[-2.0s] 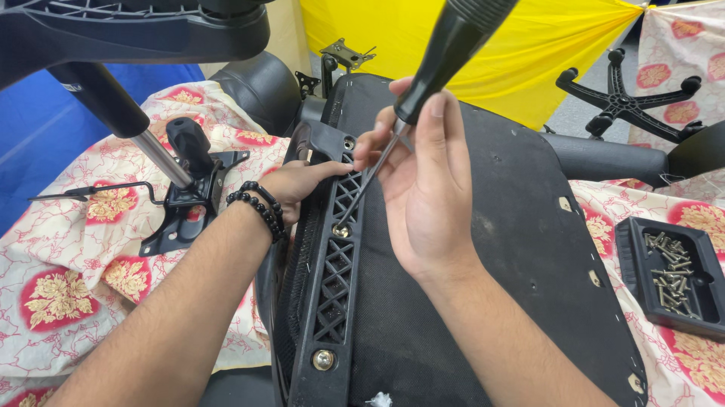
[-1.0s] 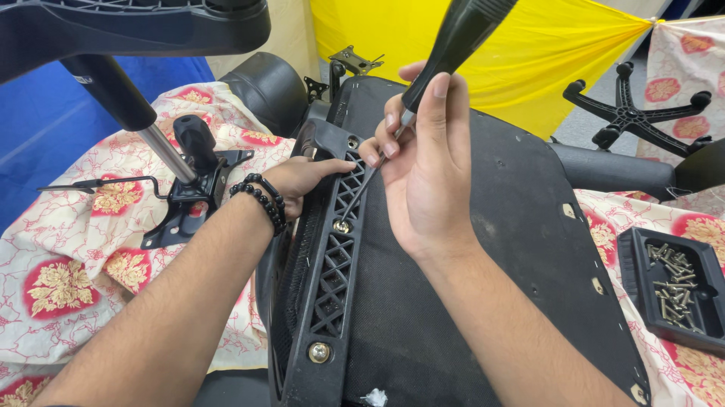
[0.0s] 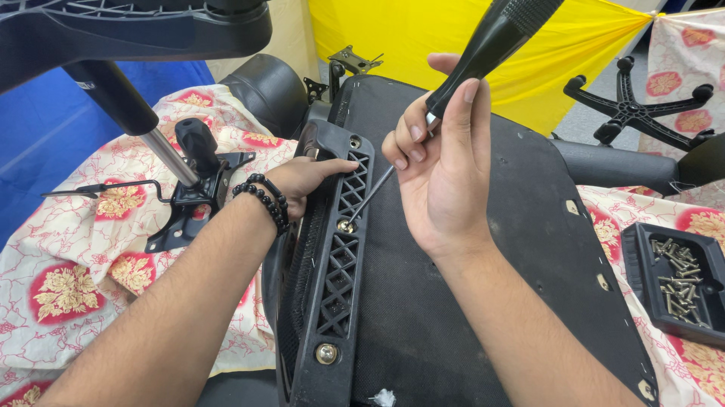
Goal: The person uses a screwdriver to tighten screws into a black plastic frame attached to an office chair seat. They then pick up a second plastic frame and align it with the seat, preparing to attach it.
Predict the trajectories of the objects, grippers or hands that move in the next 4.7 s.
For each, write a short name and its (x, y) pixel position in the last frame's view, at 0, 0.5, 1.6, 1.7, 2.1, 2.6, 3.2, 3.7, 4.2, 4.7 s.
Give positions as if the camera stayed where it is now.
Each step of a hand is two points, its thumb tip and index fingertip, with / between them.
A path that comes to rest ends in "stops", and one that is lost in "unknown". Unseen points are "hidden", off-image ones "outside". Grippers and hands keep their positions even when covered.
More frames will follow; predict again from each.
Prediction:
black-handled screwdriver: (453, 86) (447, 104) (437, 97) (433, 95) (436, 93) (429, 88) (437, 93) (411, 94) (406, 120) (431, 97)
right hand: (476, 88)/(430, 73) (424, 115)/(435, 95) (457, 98)/(415, 82) (447, 102)/(415, 96) (460, 93)/(413, 72) (444, 89)/(419, 76) (426, 73)/(416, 78) (446, 67)/(375, 86) (443, 122)/(390, 127) (467, 81)/(393, 102)

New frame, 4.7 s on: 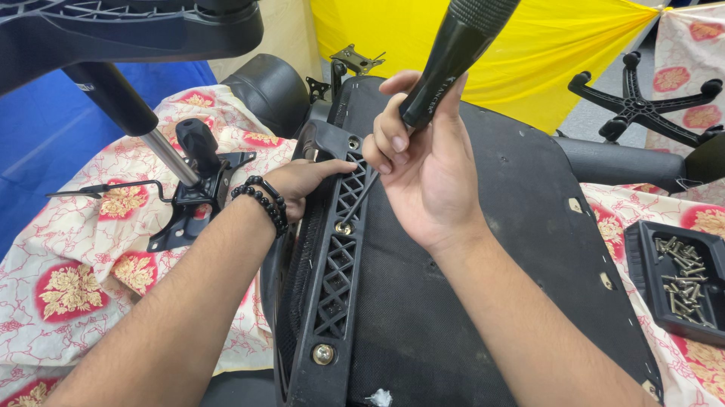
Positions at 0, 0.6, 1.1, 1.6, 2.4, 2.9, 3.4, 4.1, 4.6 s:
black-handled screwdriver: (428, 97) (412, 113) (420, 93) (409, 96) (415, 109) (608, 192) (610, 244) stops
black chair seat with plastic lattice armrest: (458, 260) (457, 263) (451, 258) (457, 261) (458, 262) (454, 255) (449, 246) stops
left hand: (352, 161)/(348, 177) (350, 163)/(339, 182) (346, 161)/(344, 176) (352, 162)/(332, 181) (352, 165)/(351, 182) (343, 164)/(345, 179) (338, 160)/(343, 176) (328, 160)/(341, 174) (343, 163)/(335, 177)
right hand: (464, 80)/(390, 102) (445, 113)/(393, 123) (453, 82)/(386, 100) (447, 85)/(377, 113) (438, 125)/(405, 125) (607, 207)/(610, 206) (615, 265)/(623, 252) (659, 283)/(653, 278) (679, 290)/(692, 275)

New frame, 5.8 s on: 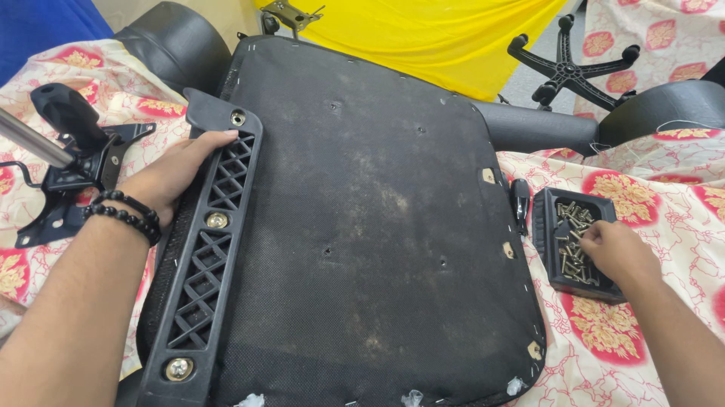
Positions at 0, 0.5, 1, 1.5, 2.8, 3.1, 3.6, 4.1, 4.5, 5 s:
loose metal screw: (582, 235) (441, 141) (257, 111) hidden (229, 111) stops
black chair seat with plastic lattice armrest: (353, 222) (343, 221) (339, 214) (326, 205) (330, 202) (329, 203) (329, 203) stops
left hand: (228, 136)/(241, 158) (224, 122)/(236, 139) (230, 130)/(237, 134) (238, 132)/(240, 120) (224, 123)/(237, 127) stops
right hand: (584, 241)/(593, 240) (447, 150)/(451, 146) (263, 96)/(259, 93) (266, 114)/(272, 124) (238, 110)/(230, 105) (235, 114)/(229, 103) (227, 94)/(242, 104) (224, 94)/(244, 101) (230, 97)/(240, 94) (234, 100)/(240, 101)

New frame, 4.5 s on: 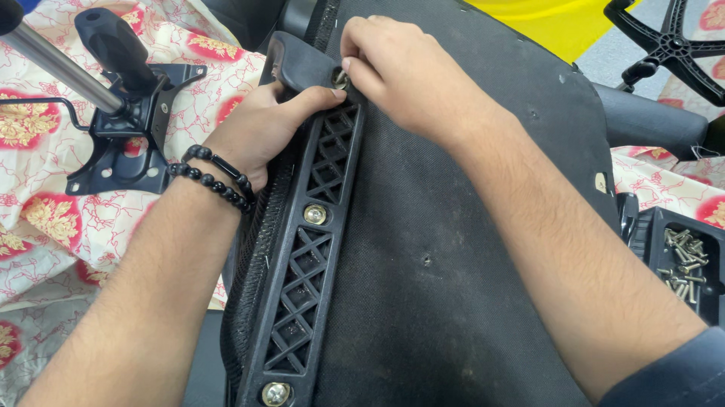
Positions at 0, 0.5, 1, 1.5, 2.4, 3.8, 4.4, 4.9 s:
black chair seat with plastic lattice armrest: (444, 223) (444, 225) (442, 221) (442, 225) (449, 232) stops
right hand: (347, 62)/(358, 58) (350, 66)/(354, 67) (346, 61)/(342, 60) (340, 73)/(360, 67) (336, 51)/(360, 65) (354, 75)/(368, 71) (354, 69)/(371, 69) (347, 75)/(364, 69)

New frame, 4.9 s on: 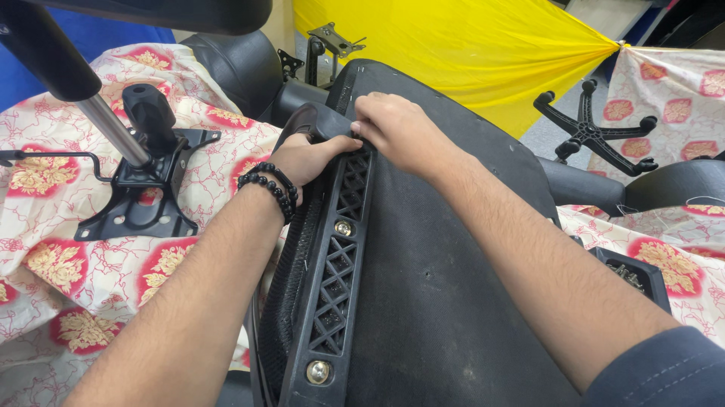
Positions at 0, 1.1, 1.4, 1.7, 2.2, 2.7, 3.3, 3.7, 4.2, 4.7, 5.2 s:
loose metal screw: hidden (356, 131) (356, 131) (355, 131) (354, 131) (354, 130) (353, 129) (353, 132) (356, 133) (358, 130) (546, 205)
left hand: (357, 142)/(348, 147) (336, 115)/(339, 152) (305, 132)/(335, 167) (336, 143)/(350, 168) (348, 145)/(350, 164) (346, 141)/(351, 163) (346, 141)/(350, 165) (348, 142)/(353, 163) (350, 145)/(357, 163) (350, 146)/(354, 165) (344, 145)/(344, 168)
right hand: (355, 127)/(367, 123) (358, 129)/(358, 119) (358, 131)/(360, 122) (358, 130)/(362, 122) (354, 130)/(364, 122) (358, 122)/(357, 119) (358, 127)/(354, 115) (358, 129)/(355, 118) (360, 134)/(363, 123) (367, 123)/(367, 115) (561, 204)/(559, 200)

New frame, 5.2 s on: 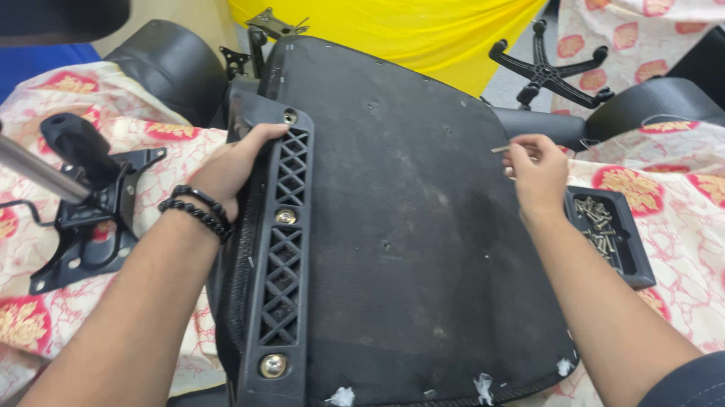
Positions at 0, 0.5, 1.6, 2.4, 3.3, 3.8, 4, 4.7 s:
black-handled screwdriver: (518, 184) (518, 184) (518, 184) (595, 243) (438, 212) (427, 181) (431, 141) (369, 44)
loose metal screw: (500, 149) (595, 240) hidden hidden hidden hidden hidden hidden
black chair seat with plastic lattice armrest: (402, 220) (395, 229) (401, 227) (406, 235) (394, 250) (395, 246) (391, 244) (405, 230)
left hand: (279, 130)/(288, 154) (272, 134)/(283, 150) (276, 221)/(273, 215) (284, 226)/(277, 221) (274, 223)/(275, 200) (286, 214)/(252, 167) (297, 218)/(300, 200) (311, 228)/(241, 171)
right hand: (514, 145)/(511, 142) (602, 244)/(603, 238) (548, 241)/(543, 239) (551, 217)/(550, 226) (453, 154)/(464, 145) (450, 145)/(456, 133) (440, 127)/(443, 107) (408, 11)/outside

